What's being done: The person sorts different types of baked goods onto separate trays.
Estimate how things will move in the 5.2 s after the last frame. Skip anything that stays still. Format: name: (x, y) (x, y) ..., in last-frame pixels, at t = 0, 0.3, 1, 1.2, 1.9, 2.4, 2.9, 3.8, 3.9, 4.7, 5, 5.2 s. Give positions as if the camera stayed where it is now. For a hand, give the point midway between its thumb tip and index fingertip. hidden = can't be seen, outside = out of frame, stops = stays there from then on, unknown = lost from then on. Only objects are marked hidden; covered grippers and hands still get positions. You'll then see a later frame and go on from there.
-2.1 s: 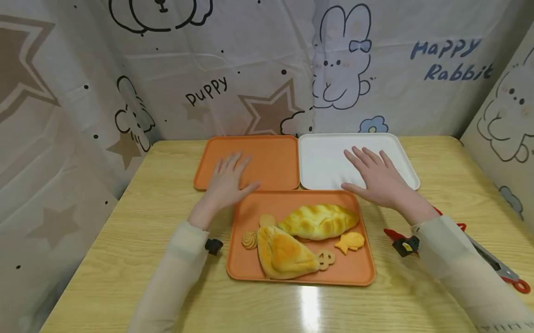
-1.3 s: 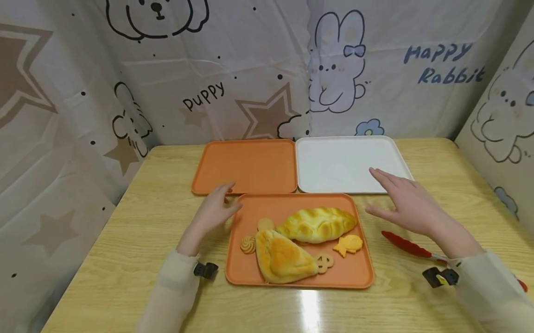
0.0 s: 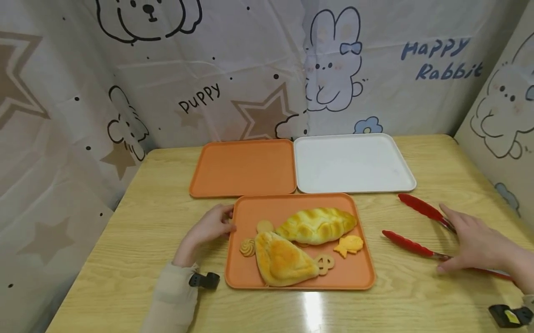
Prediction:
red and steel tongs: (449, 242) (449, 245) (441, 239) (432, 235) (383, 229) (372, 227) (371, 223) (388, 196) (390, 195) (404, 173) (408, 170) (409, 172)
long braided bread: (316, 226) (316, 226) (316, 226) (316, 226) (316, 226) (316, 226) (316, 221) (337, 180) (339, 178) (365, 153) (371, 151) (373, 153)
right hand: (431, 232) (438, 234) (437, 241) (428, 236) (385, 224) (373, 224) (374, 220) (392, 197) (394, 196) (409, 173) stops

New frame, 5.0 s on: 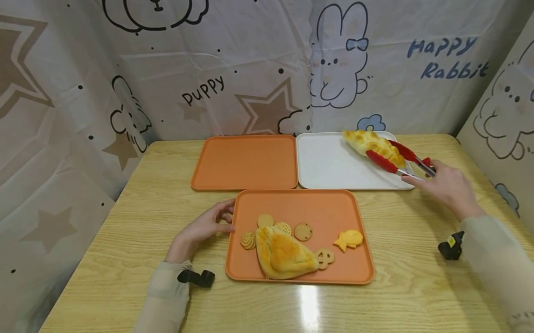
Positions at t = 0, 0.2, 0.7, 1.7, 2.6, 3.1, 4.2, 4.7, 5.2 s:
red and steel tongs: (413, 167) (414, 169) (413, 170) (412, 180) (389, 213) (364, 239) (332, 257) (332, 257) (335, 250)
right hand: (413, 169) (413, 171) (414, 172) (409, 183) (389, 219) (364, 241) (330, 257) (329, 257) (332, 251)

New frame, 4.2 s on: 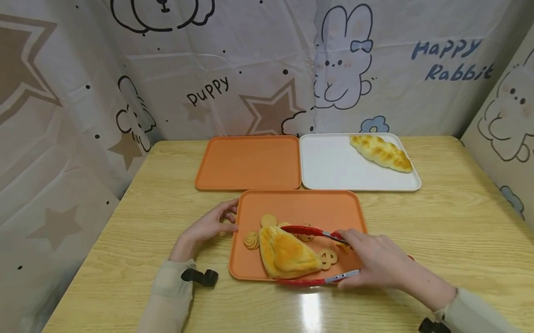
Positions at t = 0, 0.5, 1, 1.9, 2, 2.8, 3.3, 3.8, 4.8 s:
red and steel tongs: (336, 257) (336, 257) (339, 250) (359, 211) (361, 208) (366, 180) (368, 170) (367, 169) (355, 200)
triangular pastry: (285, 253) (284, 254) (286, 250) (311, 200) (313, 196) (329, 163) (334, 156) stops
right hand: (333, 258) (332, 257) (336, 251) (359, 215) (361, 213) (365, 182) (368, 178) (368, 176) (351, 202)

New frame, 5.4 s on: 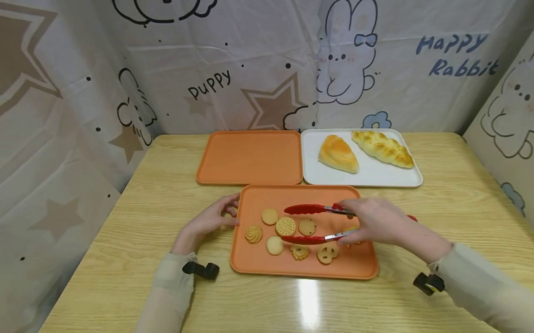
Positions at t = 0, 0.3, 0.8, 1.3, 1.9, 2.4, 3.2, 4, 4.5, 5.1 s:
red and steel tongs: (335, 224) (333, 222) (331, 216) (328, 197) (326, 179) (325, 174) (324, 173) (314, 203) (309, 212) (309, 197)
round patterned biscuit: (285, 227) (285, 227) (284, 221) (285, 197) (287, 175) stops
thin round brown cookie: (270, 216) (270, 216) (270, 216) (270, 216) (270, 216) (270, 216) (270, 216) (270, 216) (270, 216) (269, 199)
right hand: (336, 224) (332, 223) (329, 220) (330, 199) (327, 184) (325, 181) (325, 180) (314, 204) (310, 214) (310, 199)

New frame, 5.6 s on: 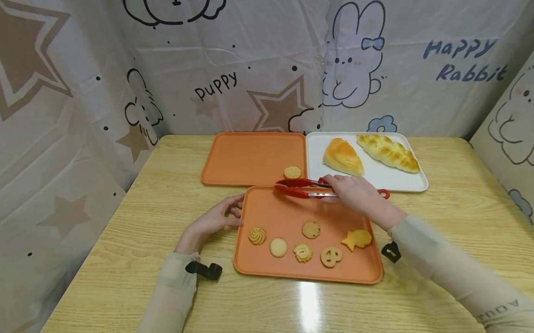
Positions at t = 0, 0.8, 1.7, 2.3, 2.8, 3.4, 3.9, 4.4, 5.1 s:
red and steel tongs: (321, 190) (316, 177) (310, 175) (309, 175) (309, 196) (308, 218) (302, 226) (301, 222) (319, 193)
thin round brown cookie: (282, 186) (276, 176) stops
swirl butter cookie: (257, 236) (257, 236) (257, 236) (257, 236) (257, 236) (257, 236) (257, 236) (258, 232) (276, 195)
right hand: (320, 192) (316, 181) (311, 179) (309, 180) (310, 198) (309, 220) (301, 226) (301, 223) (319, 195)

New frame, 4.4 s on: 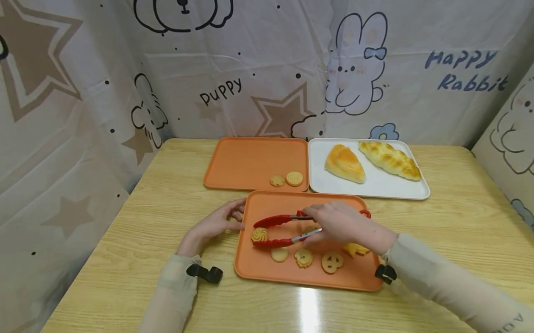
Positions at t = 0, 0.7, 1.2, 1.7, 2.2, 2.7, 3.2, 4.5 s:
red and steel tongs: (303, 227) (321, 198) (330, 183) (330, 171) (328, 166) (328, 164) (330, 165) (360, 224)
swirl butter cookie: (259, 236) (278, 199) (289, 180) (295, 166) (296, 162) stops
right hand: (302, 227) (321, 200) (327, 188) (329, 178) (327, 173) (326, 172) (328, 174) (359, 227)

